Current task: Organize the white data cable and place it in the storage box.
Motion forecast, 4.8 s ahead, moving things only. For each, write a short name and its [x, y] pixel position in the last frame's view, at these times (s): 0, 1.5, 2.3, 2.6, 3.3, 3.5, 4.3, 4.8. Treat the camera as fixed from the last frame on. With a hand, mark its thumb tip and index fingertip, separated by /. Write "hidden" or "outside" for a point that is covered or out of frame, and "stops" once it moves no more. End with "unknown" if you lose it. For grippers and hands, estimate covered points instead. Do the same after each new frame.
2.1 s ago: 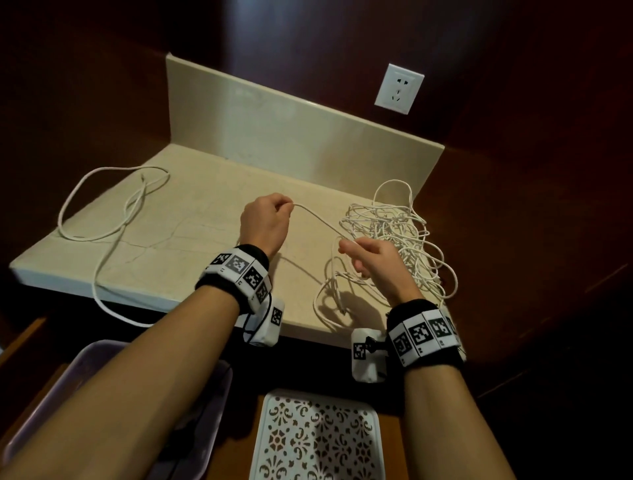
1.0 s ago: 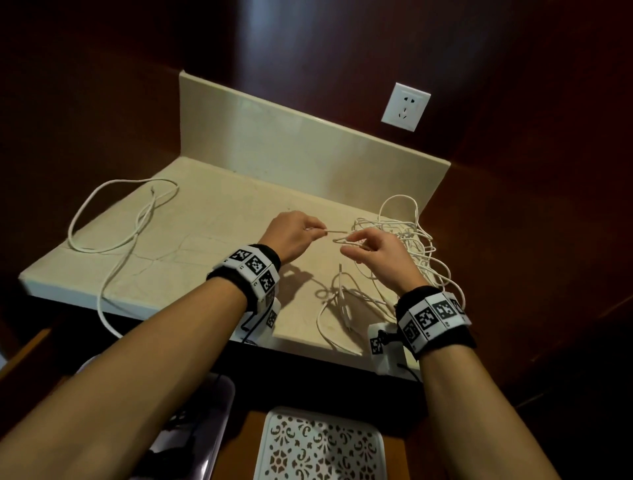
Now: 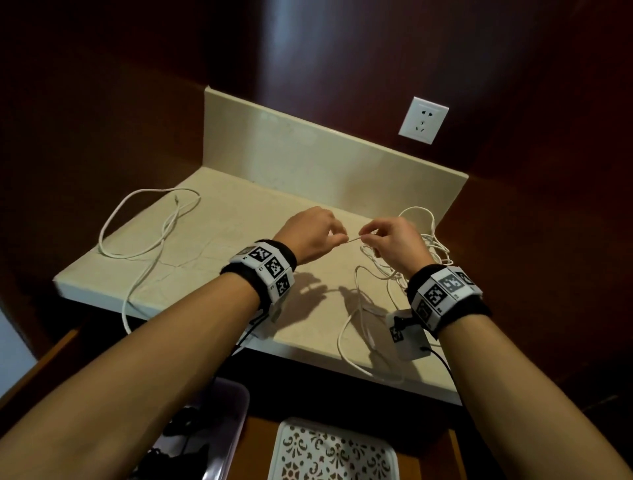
white data cable: [353, 240] [365, 220] [348, 212] [359, 229] [343, 230] [347, 230] [341, 229] [356, 253]
left hand: [347, 235]/[345, 232] [352, 212]/[348, 211] [317, 220]/[326, 194] [350, 222]/[350, 222] [330, 227]/[339, 221] [329, 216]/[326, 216] [313, 211]/[312, 215] [350, 246]/[348, 242]
right hand: [360, 235]/[359, 233] [373, 237]/[370, 239] [370, 226]/[363, 241] [364, 233]/[362, 247] [357, 239]/[346, 243] [355, 245]/[351, 253] [372, 260]/[369, 277] [362, 258]/[362, 268]

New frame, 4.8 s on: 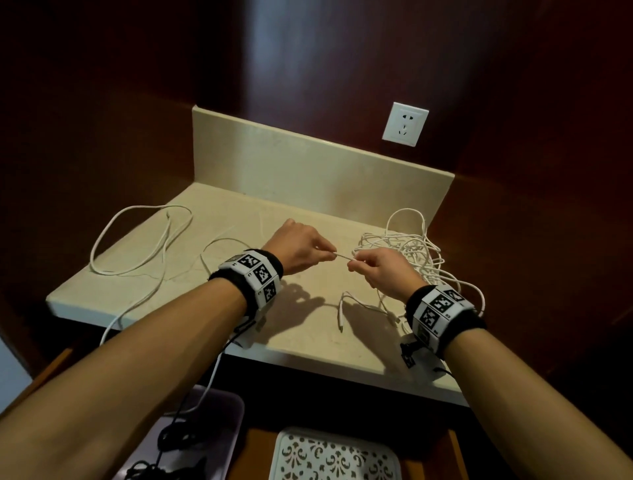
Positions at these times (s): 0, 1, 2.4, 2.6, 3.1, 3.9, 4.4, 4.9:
white data cable: [343, 256] [335, 237] [344, 234] [342, 219] [351, 233] [356, 242] [350, 236] [356, 219]
left hand: [336, 249]/[335, 246] [308, 228]/[307, 229] [329, 235]/[327, 240] [301, 220]/[304, 225] [328, 218]/[326, 219] [347, 239]/[350, 231] [318, 227]/[320, 229] [329, 219]/[335, 220]
right hand: [349, 260]/[350, 270] [366, 254]/[362, 266] [361, 243]/[357, 250] [374, 244]/[367, 251] [374, 250]/[372, 261] [366, 247]/[365, 252] [385, 251]/[387, 269] [377, 233]/[376, 256]

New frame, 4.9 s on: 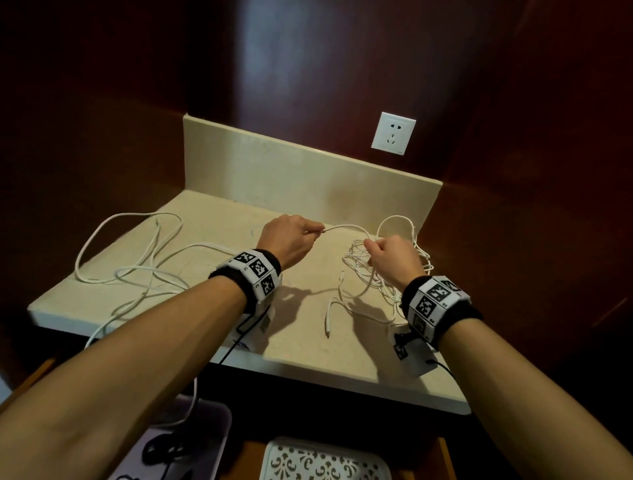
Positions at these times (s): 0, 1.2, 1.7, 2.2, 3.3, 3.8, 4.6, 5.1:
white data cable: [344, 226] [349, 245] [344, 253] [341, 252] [327, 245] [325, 228] [323, 219] [324, 223]
left hand: [318, 226]/[324, 227] [337, 259]/[328, 268] [336, 257]/[334, 262] [315, 253]/[315, 257] [312, 252]/[309, 260] [310, 235]/[311, 244] [304, 219]/[308, 229] [294, 221]/[302, 231]
right hand: [366, 240]/[365, 262] [381, 226]/[374, 226] [361, 256]/[348, 231] [367, 255]/[366, 260] [345, 249]/[344, 260] [336, 264]/[328, 256] [336, 251]/[330, 255] [343, 254]/[343, 256]

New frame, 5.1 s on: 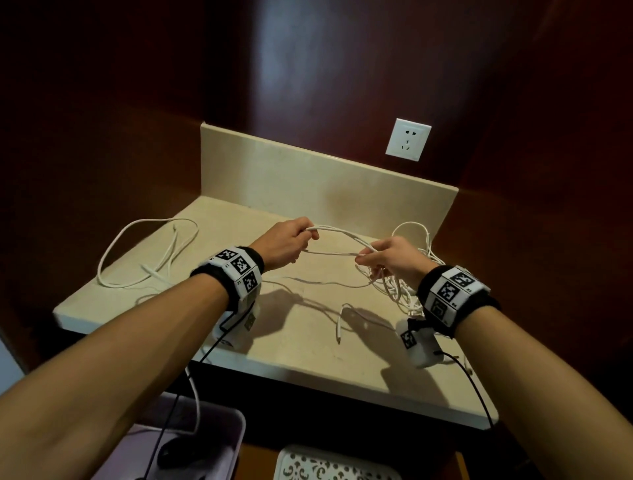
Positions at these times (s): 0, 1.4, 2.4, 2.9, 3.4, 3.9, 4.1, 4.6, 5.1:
white data cable: [338, 231] [332, 246] [326, 262] [333, 260] [329, 249] [332, 257] [328, 255] [327, 249] [323, 245]
left hand: [309, 229]/[317, 238] [320, 289]/[306, 254] [298, 266]/[278, 269] [306, 259]/[290, 268] [317, 249]/[305, 257] [314, 259]/[305, 273] [319, 255]/[309, 268] [303, 253]/[301, 263] [316, 234]/[317, 247]
right hand: [358, 262]/[358, 263] [350, 259]/[356, 271] [338, 287]/[348, 280] [351, 280]/[384, 286] [352, 265]/[339, 253] [371, 268]/[355, 267] [345, 267]/[339, 256] [345, 255]/[351, 264] [334, 257]/[338, 264]

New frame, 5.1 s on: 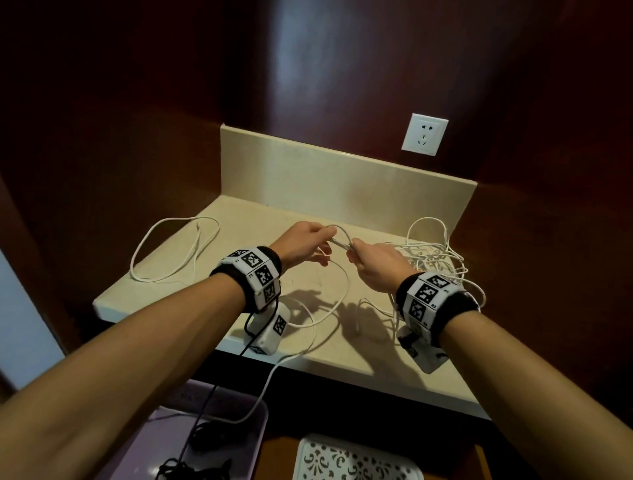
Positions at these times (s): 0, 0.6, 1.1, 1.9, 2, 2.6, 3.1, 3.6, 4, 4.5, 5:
white data cable: [340, 240] [334, 242] [343, 242] [338, 244] [336, 243] [347, 247] [358, 253] [359, 252] [356, 249] [355, 249] [365, 247]
left hand: [334, 230]/[334, 242] [308, 222]/[318, 230] [332, 241]/[329, 219] [317, 241]/[314, 240] [316, 242]/[314, 243] [336, 245]/[312, 250] [336, 246]/[313, 252] [347, 251]/[329, 255] [337, 252]/[318, 255] [341, 253]/[322, 256] [360, 297]/[336, 265]
right hand: [352, 252]/[355, 259] [340, 270]/[340, 273] [361, 255]/[350, 262] [351, 243]/[351, 244] [348, 247]/[356, 246] [353, 269]/[355, 246] [368, 278]/[390, 277] [366, 277]/[367, 265] [380, 232]/[374, 250] [355, 264]/[374, 267] [377, 251]/[381, 266]

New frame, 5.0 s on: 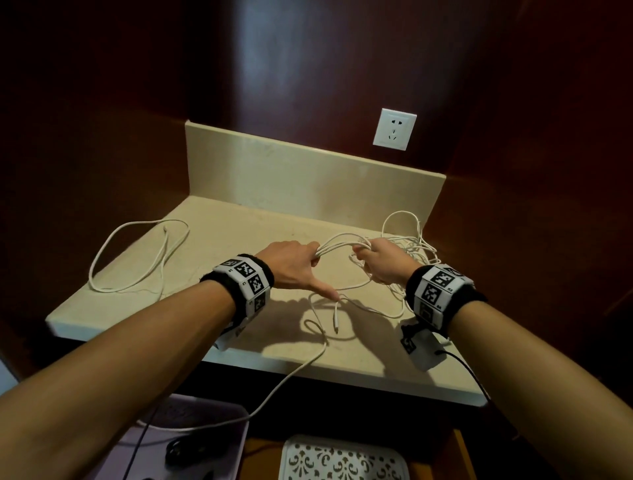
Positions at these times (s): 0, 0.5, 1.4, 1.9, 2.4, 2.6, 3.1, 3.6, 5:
white data cable: [341, 243] [345, 256] [340, 255] [341, 255] [331, 252] [318, 251] [288, 235] [285, 239] [317, 246]
left hand: [338, 294]/[313, 264] [317, 263]/[302, 268] [318, 255]/[326, 259] [322, 257]/[326, 267] [311, 264]/[307, 268] [292, 260]/[303, 266] [267, 243]/[271, 241] [262, 249]/[272, 247] [298, 272]/[308, 254]
right hand: [353, 247]/[358, 262] [360, 271]/[374, 276] [350, 268]/[348, 265] [352, 268]/[375, 272] [343, 263]/[360, 266] [324, 264]/[347, 265] [262, 282]/[302, 234] [280, 282]/[296, 261] [323, 255]/[327, 260]

